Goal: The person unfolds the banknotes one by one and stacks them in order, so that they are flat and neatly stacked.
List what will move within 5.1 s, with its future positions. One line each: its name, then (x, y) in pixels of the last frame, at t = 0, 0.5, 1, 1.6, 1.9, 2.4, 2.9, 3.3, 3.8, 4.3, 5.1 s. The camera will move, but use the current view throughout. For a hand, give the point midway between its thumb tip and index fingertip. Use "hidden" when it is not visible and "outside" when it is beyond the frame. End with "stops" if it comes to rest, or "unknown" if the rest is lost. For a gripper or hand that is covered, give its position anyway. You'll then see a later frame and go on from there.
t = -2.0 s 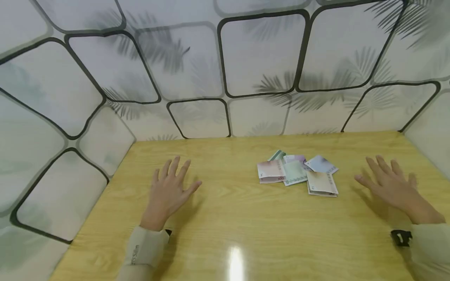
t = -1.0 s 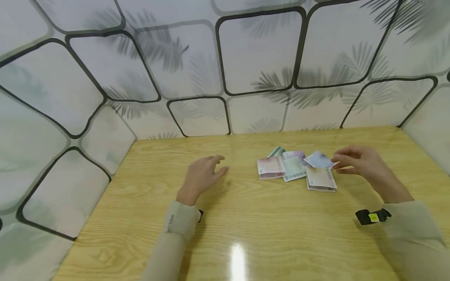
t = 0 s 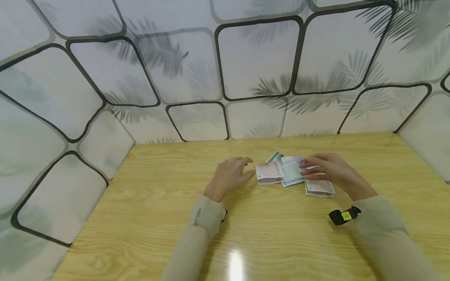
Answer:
pink 100 banknote: (269, 173) (269, 173) (271, 172) (272, 171) (272, 171) (268, 170) (270, 162) (269, 160) (269, 163) (270, 164) (263, 173)
left hand: (253, 167) (261, 168) (266, 171) (269, 173) (267, 169) (256, 156) (248, 154) (243, 151) (242, 152) (244, 160) (236, 170)
right hand: (302, 161) (294, 162) (294, 162) (291, 161) (290, 163) (289, 163) (288, 162) (292, 159) (293, 160) (295, 158) (286, 169)

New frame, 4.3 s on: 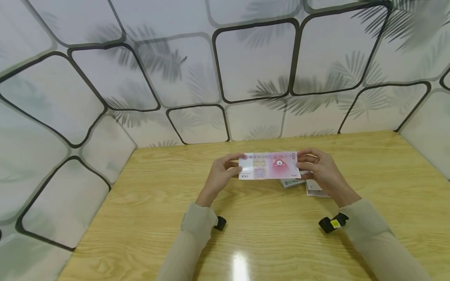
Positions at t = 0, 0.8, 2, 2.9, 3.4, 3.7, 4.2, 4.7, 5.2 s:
pink 100 banknote: (269, 165) (262, 174) (247, 186) (240, 196) (233, 198) (238, 197) stops
left hand: (244, 162) (236, 172) (225, 184) (222, 189) (219, 188) (210, 183) (217, 170) (236, 169) (249, 170)
right hand: (295, 159) (286, 170) (274, 182) (269, 188) (266, 194) (269, 194) (297, 171) (303, 165) (307, 162)

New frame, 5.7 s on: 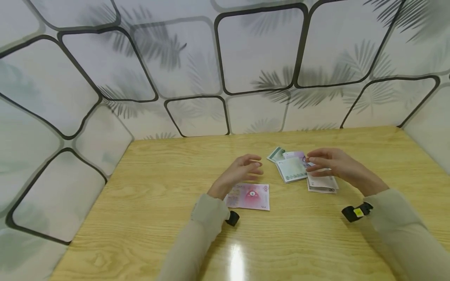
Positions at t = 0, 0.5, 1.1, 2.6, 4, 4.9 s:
teal 50 banknote: (291, 169) (291, 169) (291, 169) (291, 172) (284, 160) (279, 157)
left hand: (259, 161) (267, 162) (274, 164) (278, 167) (281, 166) (257, 152)
right hand: (308, 157) (306, 157) (306, 156) (300, 156) (287, 152) (297, 154)

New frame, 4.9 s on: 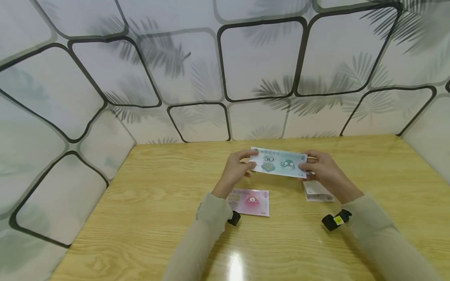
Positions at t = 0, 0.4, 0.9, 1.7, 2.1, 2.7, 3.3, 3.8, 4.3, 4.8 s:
teal 50 banknote: (278, 162) (273, 164) (268, 166) (261, 167) (258, 171) (254, 174) (250, 177) (247, 183) (245, 188) (244, 193)
left hand: (257, 158) (249, 158) (242, 159) (233, 160) (231, 162) (226, 166) (223, 169) (221, 172) (220, 176) (220, 181)
right hand: (297, 160) (296, 161) (291, 163) (286, 160) (283, 163) (280, 167) (277, 171) (272, 177) (270, 184) (267, 186)

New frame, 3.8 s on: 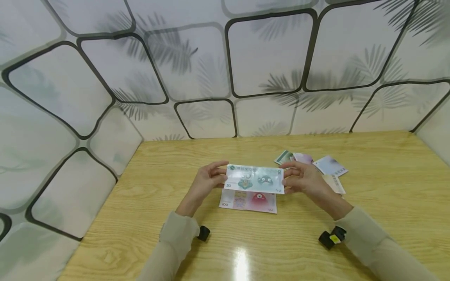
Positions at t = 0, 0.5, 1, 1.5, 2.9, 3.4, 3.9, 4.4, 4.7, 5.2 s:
teal 50 banknote: (255, 180) (253, 184) (250, 189) (251, 193) (257, 197) stops
left hand: (228, 169) (227, 173) (227, 178) (229, 181) (236, 166) (248, 163) (257, 161) (264, 160) (269, 160) (280, 163)
right hand: (280, 174) (277, 181) (274, 184) (274, 187) (305, 158) (312, 155) (318, 153) (323, 152) (325, 152) (328, 154)

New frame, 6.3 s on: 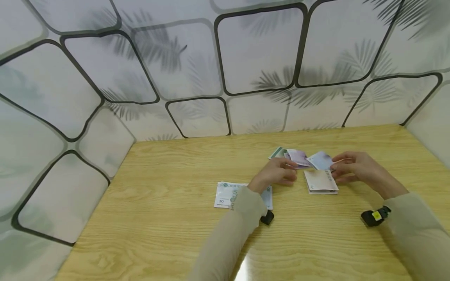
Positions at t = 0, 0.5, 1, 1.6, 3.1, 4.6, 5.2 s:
beige 20 banknote: (321, 181) (321, 181) (319, 181) (316, 173) (301, 166) (288, 167) (281, 169)
left hand: (296, 170) (300, 172) (304, 174) (303, 168) (278, 156) (260, 161) (253, 162)
right hand: (331, 163) (334, 167) (332, 168) (326, 168) (325, 163) (314, 163) (306, 164)

